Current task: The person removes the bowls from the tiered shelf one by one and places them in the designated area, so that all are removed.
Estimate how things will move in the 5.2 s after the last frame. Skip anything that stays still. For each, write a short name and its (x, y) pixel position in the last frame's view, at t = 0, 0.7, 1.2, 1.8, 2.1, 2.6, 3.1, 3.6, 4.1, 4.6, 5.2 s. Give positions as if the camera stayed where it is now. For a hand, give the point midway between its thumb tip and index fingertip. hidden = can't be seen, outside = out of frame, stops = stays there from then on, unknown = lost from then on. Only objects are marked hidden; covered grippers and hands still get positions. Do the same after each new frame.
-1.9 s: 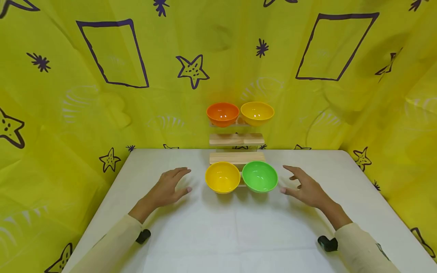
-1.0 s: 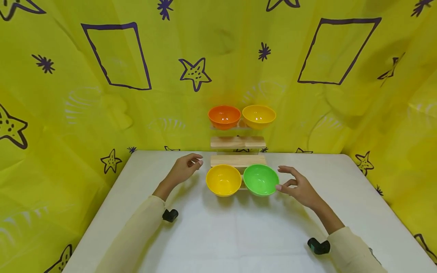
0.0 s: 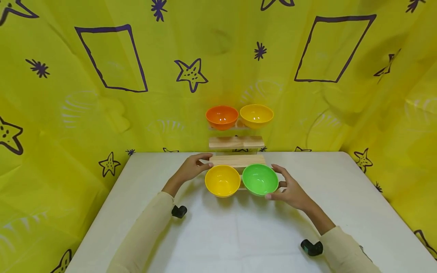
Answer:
green plastic bowl: (260, 180) (260, 179) (261, 180) (261, 179) (264, 179) (265, 179) (268, 182) (270, 192) (271, 200) (266, 209) (258, 220)
right hand: (272, 181) (269, 181) (269, 181) (270, 180) (272, 180) (274, 180) (276, 183) (279, 191) (281, 199) (275, 208) (267, 218)

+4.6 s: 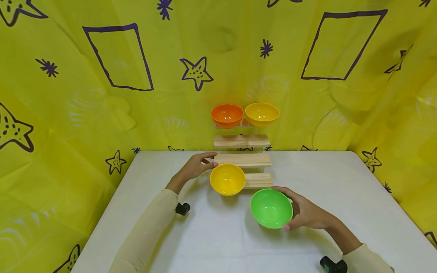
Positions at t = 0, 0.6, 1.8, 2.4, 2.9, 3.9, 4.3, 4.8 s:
green plastic bowl: (272, 209) (263, 220) (237, 230) (226, 230) (217, 231) (206, 227) (208, 226) (210, 227)
right hand: (281, 207) (272, 217) (246, 228) (235, 228) (226, 228) (214, 223) (216, 224) (218, 225)

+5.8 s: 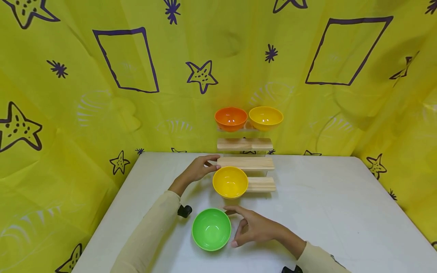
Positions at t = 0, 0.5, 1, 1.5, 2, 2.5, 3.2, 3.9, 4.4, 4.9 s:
yellow plastic bowl: (230, 183) (230, 183) (230, 183) (230, 183) (230, 183) (231, 182) (230, 183) (232, 184) (237, 184) (241, 186)
right hand: (231, 226) (248, 221) (259, 196) (251, 184) (242, 181) (239, 182) (237, 182) (239, 183) (244, 183) (248, 185)

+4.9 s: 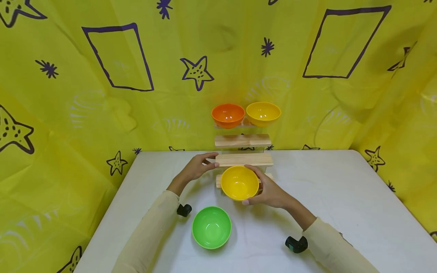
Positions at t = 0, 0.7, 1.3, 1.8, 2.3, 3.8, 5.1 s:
yellow plastic bowl: (240, 184) (248, 187) (251, 191) (253, 195) (254, 199) (253, 218) (253, 221)
right hand: (247, 183) (255, 187) (259, 191) (261, 194) (263, 200) (262, 216) (261, 220)

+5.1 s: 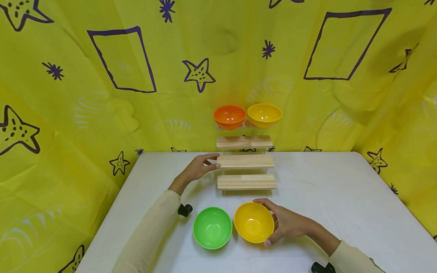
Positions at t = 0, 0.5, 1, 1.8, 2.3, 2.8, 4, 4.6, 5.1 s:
right hand: (262, 221) (262, 222) (264, 220) (281, 186) (287, 163) (289, 141) (281, 115) (276, 112) (273, 111)

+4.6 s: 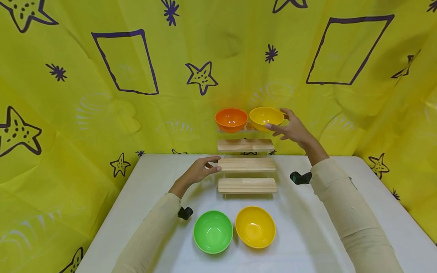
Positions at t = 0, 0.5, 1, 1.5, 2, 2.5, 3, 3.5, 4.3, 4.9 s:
yellow plastic bowl: (266, 119) (267, 119) (267, 118) (269, 120) (275, 124) (278, 131) (283, 141) (288, 152) (293, 169) (292, 181)
right hand: (278, 115) (275, 115) (275, 115) (277, 117) (284, 122) (288, 129) (293, 140) (297, 152) (301, 170) (300, 182)

